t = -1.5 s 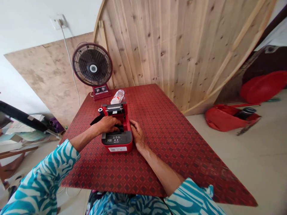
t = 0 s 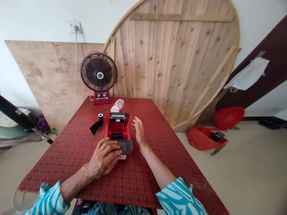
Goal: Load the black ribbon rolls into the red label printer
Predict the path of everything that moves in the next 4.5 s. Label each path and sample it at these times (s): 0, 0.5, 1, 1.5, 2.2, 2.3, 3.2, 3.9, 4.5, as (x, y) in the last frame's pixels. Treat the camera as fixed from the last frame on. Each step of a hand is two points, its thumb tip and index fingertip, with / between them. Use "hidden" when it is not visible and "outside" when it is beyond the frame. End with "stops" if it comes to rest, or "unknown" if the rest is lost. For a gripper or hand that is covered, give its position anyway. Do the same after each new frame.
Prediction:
left hand: (118, 156)/(123, 153) (116, 159)/(122, 155) (108, 134)/(107, 123) (106, 139)/(107, 127) (106, 141)/(108, 126) (106, 141)/(108, 126) (106, 137)/(108, 126) (119, 134)/(122, 135) (117, 134)/(123, 131)
right hand: (136, 122)/(134, 117) (131, 129)/(128, 130) (130, 131)/(128, 127) (133, 134)/(130, 129) (132, 134)/(129, 130) stops

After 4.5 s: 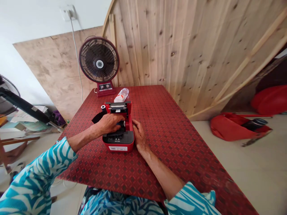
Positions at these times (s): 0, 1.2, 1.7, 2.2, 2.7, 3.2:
black ribbon roll with white core: (119, 127) (96, 111) stops
black ribbon roll with white core: (104, 109) (104, 109) (104, 110) (89, 109) (119, 124) (120, 126)
left hand: (119, 126)/(126, 122) (97, 111)/(97, 108) (102, 111)/(106, 107) (86, 107)/(91, 101) (120, 126)/(125, 121) (122, 127)/(125, 127)

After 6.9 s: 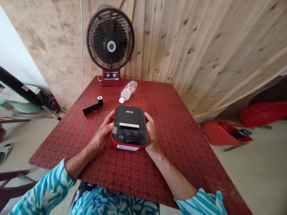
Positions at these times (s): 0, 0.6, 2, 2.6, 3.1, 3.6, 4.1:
black ribbon roll with white core: hidden hidden (136, 123) (131, 102) (112, 96) (112, 101) (112, 101)
left hand: (114, 124)/(116, 111) (114, 131)/(116, 112) (133, 123)/(135, 122) (117, 105)/(120, 90) (111, 96)/(112, 93) (100, 92)/(99, 91) (100, 104)/(101, 101)

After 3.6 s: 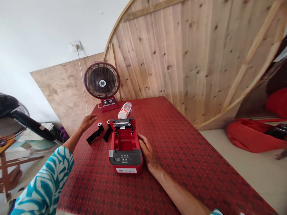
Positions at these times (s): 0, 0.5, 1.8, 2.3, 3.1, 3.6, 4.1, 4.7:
black ribbon roll with white core: (100, 127) (100, 127) (104, 164) (104, 156) (105, 143) (122, 140) (125, 141) (125, 144)
left hand: (100, 119)/(99, 118) (101, 130)/(102, 126) (97, 159)/(107, 148) unknown

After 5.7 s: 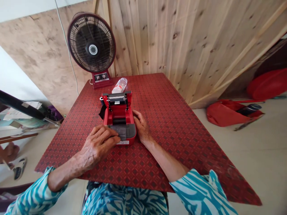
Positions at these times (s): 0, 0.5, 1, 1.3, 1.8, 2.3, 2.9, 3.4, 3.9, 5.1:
black ribbon roll with white core: (119, 121) (116, 122) hidden hidden hidden hidden hidden (118, 117) (118, 117) (115, 115)
left hand: (114, 142)/(120, 140) (114, 142)/(121, 142) (115, 145)/(121, 143) (100, 120)/(100, 111) (110, 120)/(108, 108) (106, 130)/(106, 112) (107, 130)/(106, 111) (107, 129)/(106, 112) (92, 99)/(91, 97) (118, 115)/(121, 116)
right hand: (134, 116)/(131, 110) (138, 106)/(136, 102) (136, 109)/(130, 112) (134, 113)/(131, 113) (134, 115)/(133, 107) (136, 116)/(134, 111) (134, 117)/(132, 110) (135, 116)/(131, 110) (135, 114)/(131, 108) (133, 112)/(128, 106)

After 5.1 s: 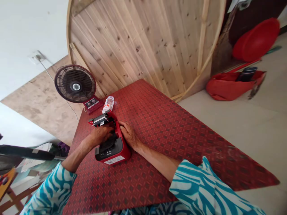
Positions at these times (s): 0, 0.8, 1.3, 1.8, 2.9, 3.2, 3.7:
black ribbon roll with white core: (109, 135) (77, 127) (89, 129) hidden (88, 128) stops
black ribbon roll with white core: (96, 129) (96, 129) (96, 129) hidden (111, 135) (111, 135) (108, 139)
left hand: (111, 134)/(114, 134) (81, 130)/(79, 121) (91, 128)/(89, 125) unknown

